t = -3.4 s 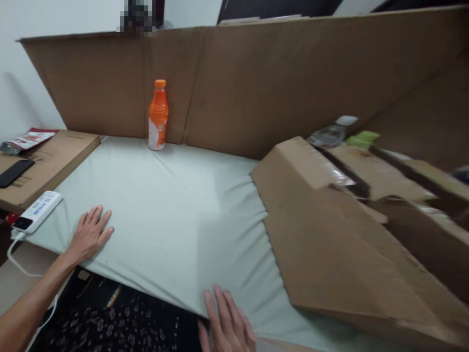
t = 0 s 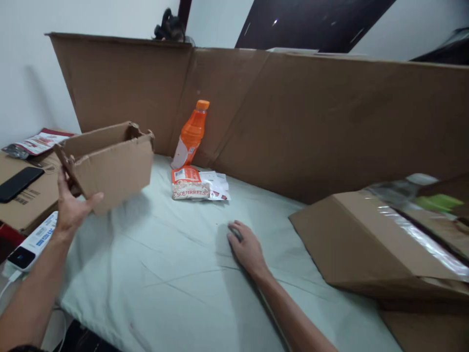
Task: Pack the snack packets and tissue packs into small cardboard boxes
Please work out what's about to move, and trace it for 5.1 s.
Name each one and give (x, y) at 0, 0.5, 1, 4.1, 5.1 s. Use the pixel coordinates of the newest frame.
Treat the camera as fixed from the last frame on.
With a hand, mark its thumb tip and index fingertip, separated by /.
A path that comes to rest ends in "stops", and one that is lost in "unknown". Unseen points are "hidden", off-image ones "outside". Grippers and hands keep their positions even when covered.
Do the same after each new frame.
small cardboard box: (110, 168) (98, 119) stops
small cardboard box: (359, 240) (359, 240) (361, 232) hidden (80, 154)
right hand: (230, 232)/(227, 226) (265, 229)/(263, 217) (379, 225)/(378, 224) (242, 240)/(239, 236) (247, 221)/(249, 215)

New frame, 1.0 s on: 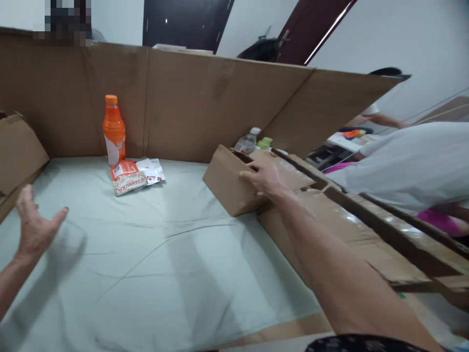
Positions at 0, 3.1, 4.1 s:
small cardboard box: (233, 180) hidden outside
right hand: (239, 172)/(239, 171) (177, 216)/(177, 212) (178, 199)/(180, 192)

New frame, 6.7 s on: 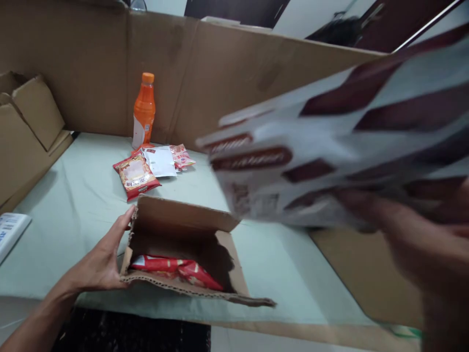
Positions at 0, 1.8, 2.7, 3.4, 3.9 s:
small cardboard box: (35, 110) (35, 110) (16, 104) (85, 92) (85, 92)
small cardboard box: (187, 252) (93, 145) (79, 137) (78, 136) hidden
red snack packet: (176, 271) (175, 165) stops
left hand: (141, 284)/(133, 207) (87, 162)/(34, 130) (50, 91)/(38, 82) (96, 138)/(94, 127) unknown

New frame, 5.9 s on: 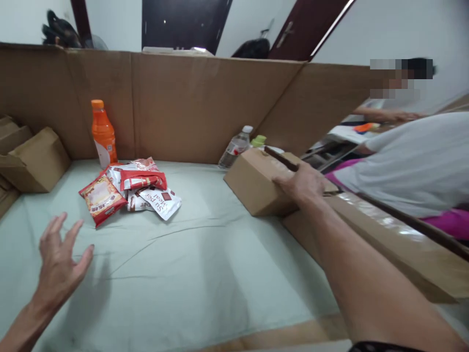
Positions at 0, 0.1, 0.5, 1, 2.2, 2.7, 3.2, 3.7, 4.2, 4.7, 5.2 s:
small cardboard box: (260, 182) (258, 181) (226, 253) (197, 317) (188, 297) (165, 285) (165, 278) (171, 280) (57, 214) (3, 209) (3, 209)
small cardboard box: (396, 240) (396, 240) (396, 240) (396, 240) (396, 240) (396, 240) (396, 240) (396, 240) (396, 240) (396, 240) (350, 257)
white and maroon snack packet: hidden hidden (233, 237) (184, 308) (223, 228) (126, 174) (128, 176) (128, 176) hidden hidden hidden
red snack packet: hidden hidden (232, 253) (194, 345) (173, 320) (137, 296) (124, 296) (128, 154) (132, 171) stops
left hand: (90, 240)/(86, 215) (98, 242)/(96, 217) (147, 286)/(144, 239) outside/(125, 249) (121, 347)/(118, 249) (92, 338)/(85, 252) (93, 336)/(84, 250) (90, 345)/(83, 254) (12, 268)/outside unknown
right hand: (270, 165)/(273, 172) (269, 166)/(272, 174) (289, 281)/(280, 280) (199, 330)/(180, 307) (236, 223)/(238, 215) (144, 169)/(140, 171) (149, 293)/(148, 303) (145, 165)/(141, 165) (148, 192)/(145, 186) (242, 206)/(239, 198) (332, 231)/(328, 237)

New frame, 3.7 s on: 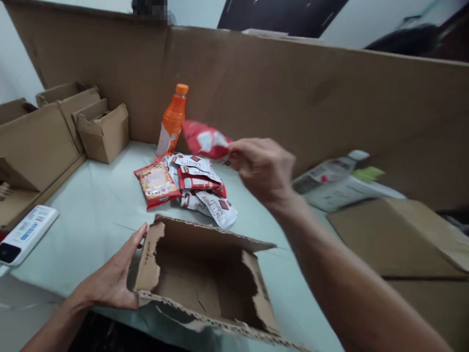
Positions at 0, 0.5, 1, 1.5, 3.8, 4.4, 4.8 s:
small cardboard box: (205, 279) (104, 180) (71, 160) stops
small cardboard box: (432, 313) (432, 313) (432, 313) outside (140, 132) (133, 135) (134, 132)
red snack packet: (207, 140) (195, 158) stops
left hand: (150, 308)/(144, 226) (88, 216)/(38, 179) unknown
right hand: (231, 157)/(222, 156) (212, 187)/(207, 179) (341, 239)/(335, 228) outside (263, 216)/(262, 209) (264, 234)/(272, 225) (254, 220)/(265, 203)

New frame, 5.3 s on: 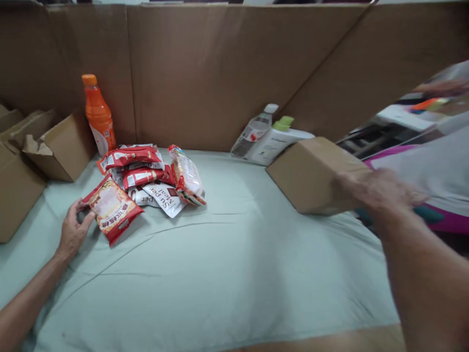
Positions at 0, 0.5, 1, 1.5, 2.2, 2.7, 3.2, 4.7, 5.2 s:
small cardboard box: (319, 176) (313, 187) outside outside outside outside outside outside (34, 226)
purple tissue pack: hidden hidden (300, 336) outside outside (242, 346) (250, 224) (219, 254) (219, 254)
purple tissue pack: hidden hidden (257, 291) (185, 350) (187, 339) (181, 333) (140, 337) hidden hidden
left hand: (93, 210)/(83, 198) (93, 211)/(82, 198) (141, 299)/(128, 233) outside/(138, 259) outside/(151, 263) outside/(148, 264) outside/(116, 260) outside/(111, 271) (32, 258)/outside
right hand: (319, 156)/(336, 146) (330, 174)/(335, 184) outside outside/(210, 333) outside/(186, 314) outside/(230, 343) (234, 225)/(239, 210) unknown

